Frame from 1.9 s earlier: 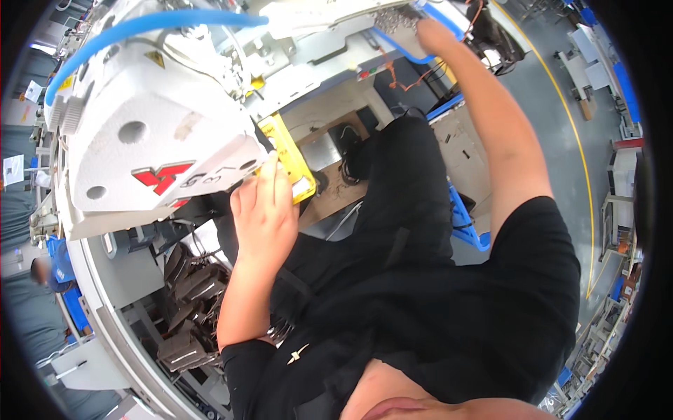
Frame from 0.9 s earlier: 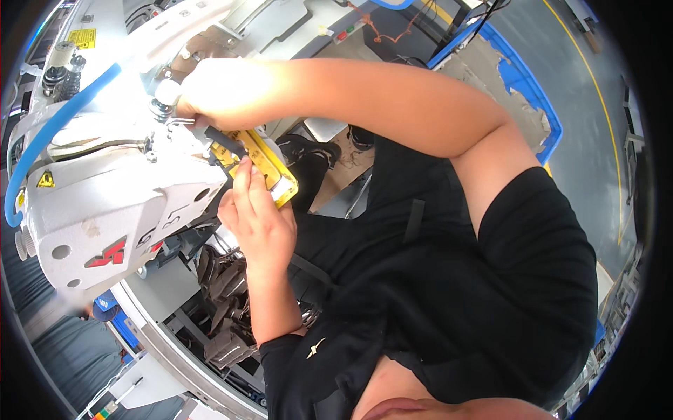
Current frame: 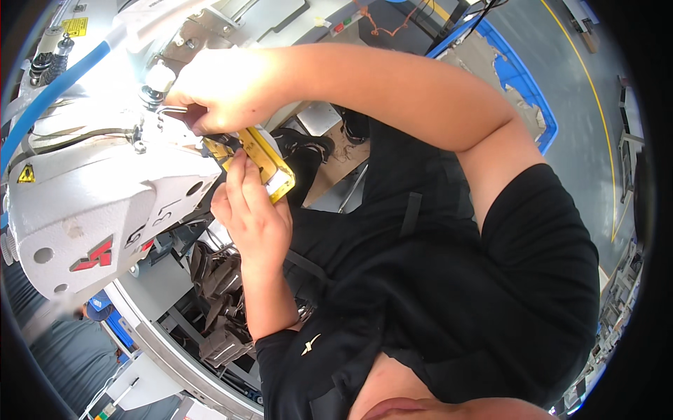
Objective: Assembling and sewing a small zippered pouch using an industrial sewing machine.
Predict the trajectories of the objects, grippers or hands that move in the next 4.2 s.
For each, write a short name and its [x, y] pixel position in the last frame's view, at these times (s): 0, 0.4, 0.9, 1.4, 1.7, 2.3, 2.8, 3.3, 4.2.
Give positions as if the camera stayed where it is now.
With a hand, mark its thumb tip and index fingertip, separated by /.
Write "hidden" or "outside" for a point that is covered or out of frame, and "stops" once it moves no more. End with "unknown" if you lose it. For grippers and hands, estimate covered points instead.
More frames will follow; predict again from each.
dark brown zippered pouch: hidden hidden hidden hidden hidden [428, 84] [440, 75] [413, 67] [324, 227]
short dark strap tab: [221, 141] [217, 127] [217, 138] [222, 138] [244, 168] stops
left hand: [265, 194]/[251, 159] [268, 189]/[250, 158] [264, 198]/[249, 167] [268, 192]/[250, 165] [281, 219]/[235, 178] [227, 224]/[204, 192] [301, 223]/[295, 212] [403, 125]/[364, 77] [274, 240]/[285, 229]
right hand: [204, 124]/[177, 115] [224, 134]/[199, 118] [229, 147]/[197, 123] [239, 107]/[218, 98] [433, 58]/[432, 56] [433, 100]/[435, 106] [461, 64]/[459, 67] [556, 253]/[550, 208] [345, 171]/[339, 168]

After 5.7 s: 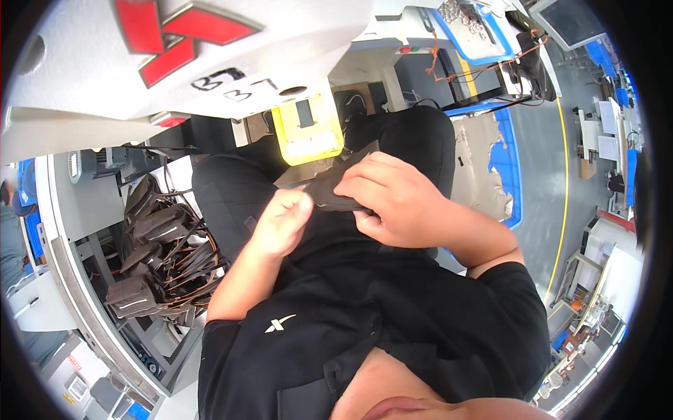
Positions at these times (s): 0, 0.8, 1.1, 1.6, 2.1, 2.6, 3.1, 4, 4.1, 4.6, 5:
dark brown zippered pouch: [342, 184] [338, 199] [328, 194] [346, 200] [345, 190] [355, 198] [359, 189] [344, 247] [344, 240] [338, 239] [327, 239]
left hand: [303, 200]/[327, 207] [319, 234]/[345, 171] [325, 229]/[342, 166] [327, 246]/[358, 176] [316, 202]/[346, 164] [324, 193]/[363, 175] [360, 207]/[365, 184] [337, 211]/[321, 211] [328, 210]/[313, 212] [326, 209]/[311, 208] [326, 210]/[313, 206]
right hand: [367, 207]/[347, 189] [365, 198]/[368, 161] [362, 192]/[367, 165] [373, 189]/[378, 181] [384, 190]/[392, 188] [391, 181]/[402, 184] [388, 174]/[398, 176] [364, 244]/[380, 210] [357, 237]/[379, 204] [351, 236]/[369, 211] [339, 238]/[365, 213]

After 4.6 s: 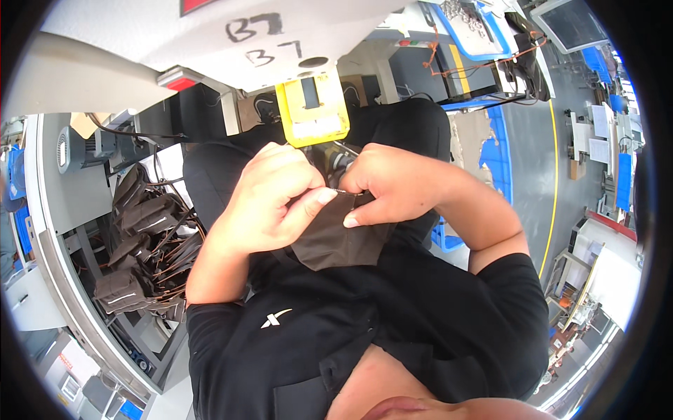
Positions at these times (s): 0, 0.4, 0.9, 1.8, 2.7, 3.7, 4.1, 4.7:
dark brown zippered pouch: [340, 226] [328, 226] [319, 222] [319, 150] [314, 142] [311, 151] [314, 144] [320, 132]
left hand: [329, 195]/[313, 193] [329, 196]/[316, 191] [320, 190]/[304, 187] [266, 99]/[274, 103] [250, 107]/[256, 95] [237, 98]/[237, 118] [253, 96]/[246, 117] [251, 95]/[252, 114]
right hand: [353, 223]/[370, 199] [340, 225]/[366, 200] [340, 222]/[361, 197] [338, 93]/[346, 105] [336, 72]/[343, 87] [316, 87]/[324, 97] [320, 95]/[326, 100] [319, 96]/[328, 102]

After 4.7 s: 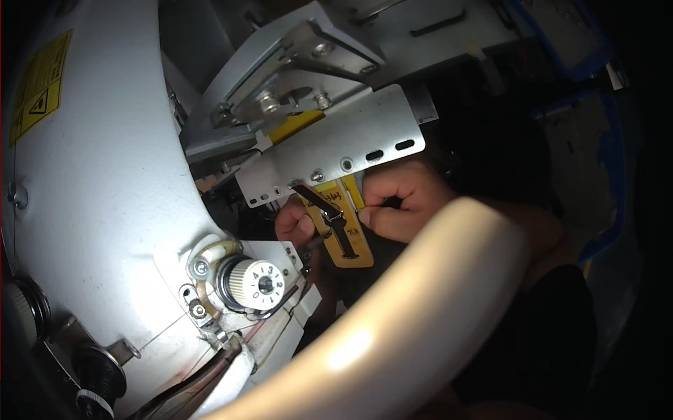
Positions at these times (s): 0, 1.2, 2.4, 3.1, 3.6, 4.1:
left hand: [304, 219]/[315, 223] [345, 287]/[345, 270] [354, 292]/[369, 290] [353, 290]/[364, 290] [362, 292]/[367, 286] [362, 279]/[328, 284]
right hand: [366, 218]/[379, 217] [385, 285]/[418, 276] [378, 248]/[404, 248] [360, 216]/[378, 214] [365, 212]/[386, 210] [354, 217]/[364, 214]

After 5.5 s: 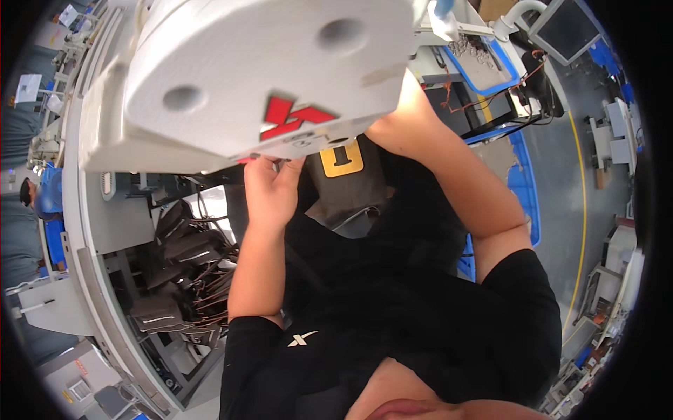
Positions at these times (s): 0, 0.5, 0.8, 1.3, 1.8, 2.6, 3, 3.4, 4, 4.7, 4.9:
dark brown zippered pouch: [349, 187] [362, 173] [382, 208] [378, 160] [422, 136] [431, 147] [270, 165] [277, 158] [268, 151] [261, 145] [294, 167]
left hand: [300, 152]/[297, 138] [297, 150]/[317, 142] [303, 214]/[354, 215] [318, 194]/[320, 174] [318, 178]/[322, 176] [310, 178]/[286, 138] [293, 169]/[285, 158] [271, 155]/[272, 157] [266, 158]/[258, 154] [269, 151]/[264, 154] [292, 183]/[283, 186]
right hand: [348, 98]/[349, 86] [390, 119]/[364, 129] [418, 189]/[393, 188] [411, 273]/[391, 173] [353, 187]/[357, 161] [366, 173]/[370, 140] [384, 157]/[364, 143] [377, 154]/[357, 132] [374, 143]/[362, 126] [366, 155]/[355, 132] [373, 190]/[375, 161]

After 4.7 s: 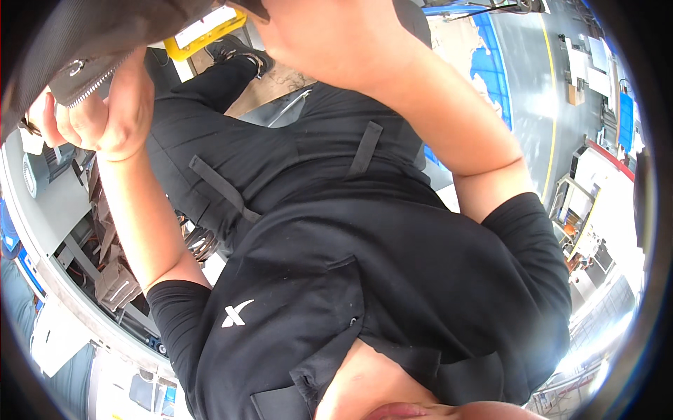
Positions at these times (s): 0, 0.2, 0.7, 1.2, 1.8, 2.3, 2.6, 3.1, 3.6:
dark brown zippered pouch: [95, 37] [132, 41] [209, 59] [219, 31] [219, 31] [219, 31] [242, 37] [239, 44] [217, 50]
left hand: [131, 44]/[120, 48] [155, 68]/[141, 77] [156, 140]/[179, 109] [190, 94]/[198, 117] [262, 93]/[227, 49] [188, 53]/[189, 47] outside outside outside
right hand: outside [264, 31]/outside [290, 19]/[322, 32] [289, 65]/[319, 60] outside outside outside outside [245, 28]/[236, 5]

